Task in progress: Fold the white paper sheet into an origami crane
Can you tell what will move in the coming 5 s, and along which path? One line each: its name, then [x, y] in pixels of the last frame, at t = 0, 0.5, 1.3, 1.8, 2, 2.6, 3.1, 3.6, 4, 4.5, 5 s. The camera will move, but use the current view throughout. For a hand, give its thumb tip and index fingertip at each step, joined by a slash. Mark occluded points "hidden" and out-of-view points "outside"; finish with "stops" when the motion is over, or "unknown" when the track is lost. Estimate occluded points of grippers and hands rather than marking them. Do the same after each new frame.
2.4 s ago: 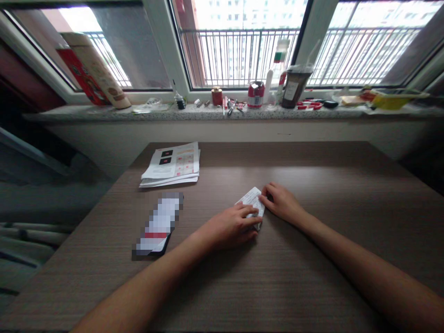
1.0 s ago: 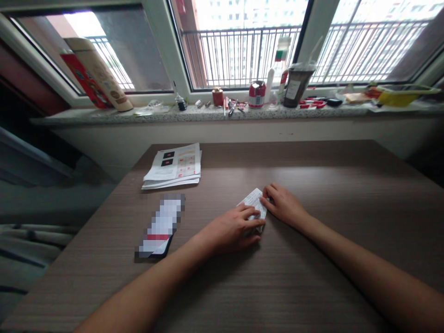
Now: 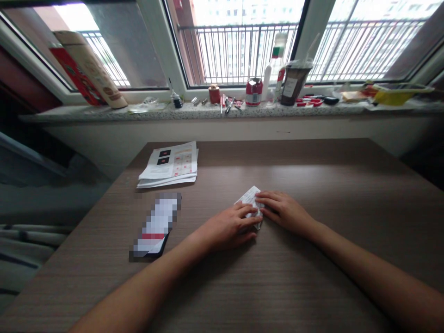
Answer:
left hand: [255, 236]/[266, 222] [256, 237]/[265, 225] [254, 238]/[262, 229] [252, 232]/[263, 226] [252, 232]/[263, 225] [254, 243]/[263, 234] [256, 244]/[267, 226] [255, 243]/[265, 226] [258, 239]/[265, 215] [260, 237]/[265, 211] [260, 234]/[263, 208]

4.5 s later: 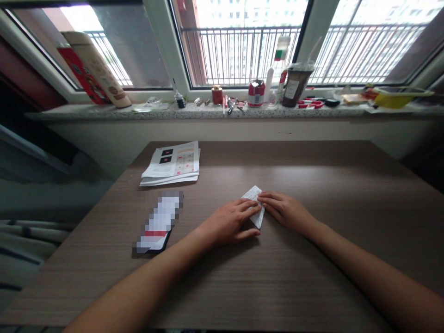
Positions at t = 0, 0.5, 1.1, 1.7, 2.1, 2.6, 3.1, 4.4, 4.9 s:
left hand: [261, 235]/[265, 210] [260, 233]/[264, 208] [259, 228]/[261, 206] [262, 233]/[263, 208] [262, 234]/[263, 208] [259, 225]/[262, 208] [254, 218]/[262, 207] [259, 229]/[263, 209] [251, 221]/[254, 214]
right hand: [265, 207]/[256, 202] [267, 207]/[256, 200] [270, 211]/[259, 204] [267, 203]/[267, 203] [266, 195]/[267, 197] [268, 188]/[269, 191] [265, 199]/[267, 200] [267, 214]/[261, 210] [268, 212]/[261, 208]

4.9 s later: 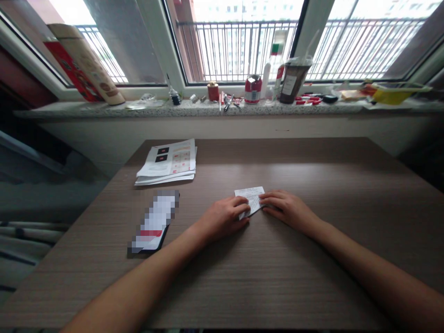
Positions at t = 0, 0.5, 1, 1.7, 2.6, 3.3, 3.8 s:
folded white paper: [250, 199] [252, 198] [252, 199] [257, 205] stops
left hand: [248, 220]/[251, 213] [246, 215]/[248, 210] [251, 221]/[251, 217] [254, 230]/[265, 221] [247, 212]/[249, 212] [251, 205]/[251, 204] [252, 202]/[253, 200]
right hand: [265, 210]/[258, 206] [268, 204]/[262, 202] [270, 203]/[263, 201] [266, 209]/[258, 201] [266, 215]/[257, 208] [267, 223]/[258, 212] [266, 224]/[257, 213]

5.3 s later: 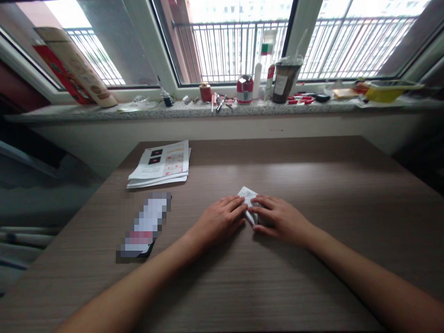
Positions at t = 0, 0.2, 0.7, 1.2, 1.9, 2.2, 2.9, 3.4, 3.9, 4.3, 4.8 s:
left hand: [244, 221]/[249, 207] [244, 221]/[250, 207] [246, 223]/[250, 205] [245, 224]/[249, 204] [241, 232]/[251, 213] [241, 237]/[254, 218] [242, 243]/[256, 225] [245, 245]/[258, 225] [242, 243]/[257, 230] [245, 241]/[259, 227] [242, 229]/[249, 212]
right hand: [256, 229]/[247, 210] [255, 224]/[247, 205] [255, 219]/[247, 203] [254, 213]/[246, 200] [255, 211]/[248, 199] [255, 210]/[247, 199] [256, 211]/[247, 199] [256, 211]/[246, 199] [256, 211]/[247, 199] [256, 212]/[246, 199] [260, 210]/[248, 201]

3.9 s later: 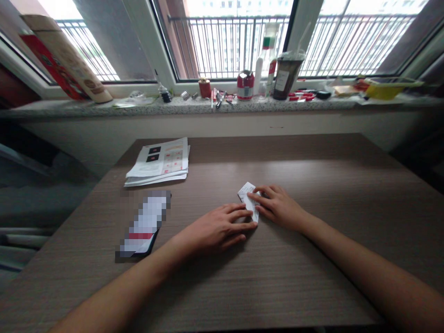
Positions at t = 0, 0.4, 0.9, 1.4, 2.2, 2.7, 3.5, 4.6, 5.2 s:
left hand: [244, 240]/[259, 227] [247, 238]/[261, 224] [244, 226]/[251, 209] [243, 224]/[252, 211] [254, 239]/[256, 213] [254, 241]/[256, 213] [253, 240]/[257, 215] [251, 237]/[255, 214] [249, 226]/[250, 205]
right hand: [257, 209]/[248, 196] [257, 209]/[248, 196] [262, 207]/[249, 198] [261, 212]/[250, 204] [260, 208]/[258, 207] [259, 209]/[260, 210] [257, 184]/[259, 186] [260, 202]/[250, 187] [268, 226]/[256, 208]

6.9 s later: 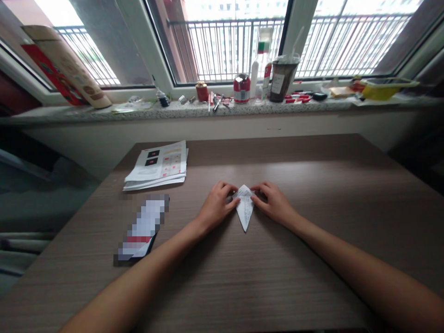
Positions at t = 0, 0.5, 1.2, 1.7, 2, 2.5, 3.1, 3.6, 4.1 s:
folded white paper: [245, 205] [246, 209] stops
left hand: [239, 199]/[239, 192] [239, 199]/[240, 196] [236, 201]/[238, 203] [240, 207]/[244, 206] [240, 207]/[244, 206] [242, 203]/[240, 203] [246, 199]/[245, 202] [249, 202]/[246, 206] [245, 200]/[244, 202]
right hand: [253, 197]/[251, 192] [253, 198]/[251, 194] [252, 200]/[252, 202] [254, 208]/[249, 205] [250, 204]/[250, 201] [251, 205]/[252, 201] [249, 201]/[249, 204] [249, 201]/[251, 208] [254, 200]/[250, 205]

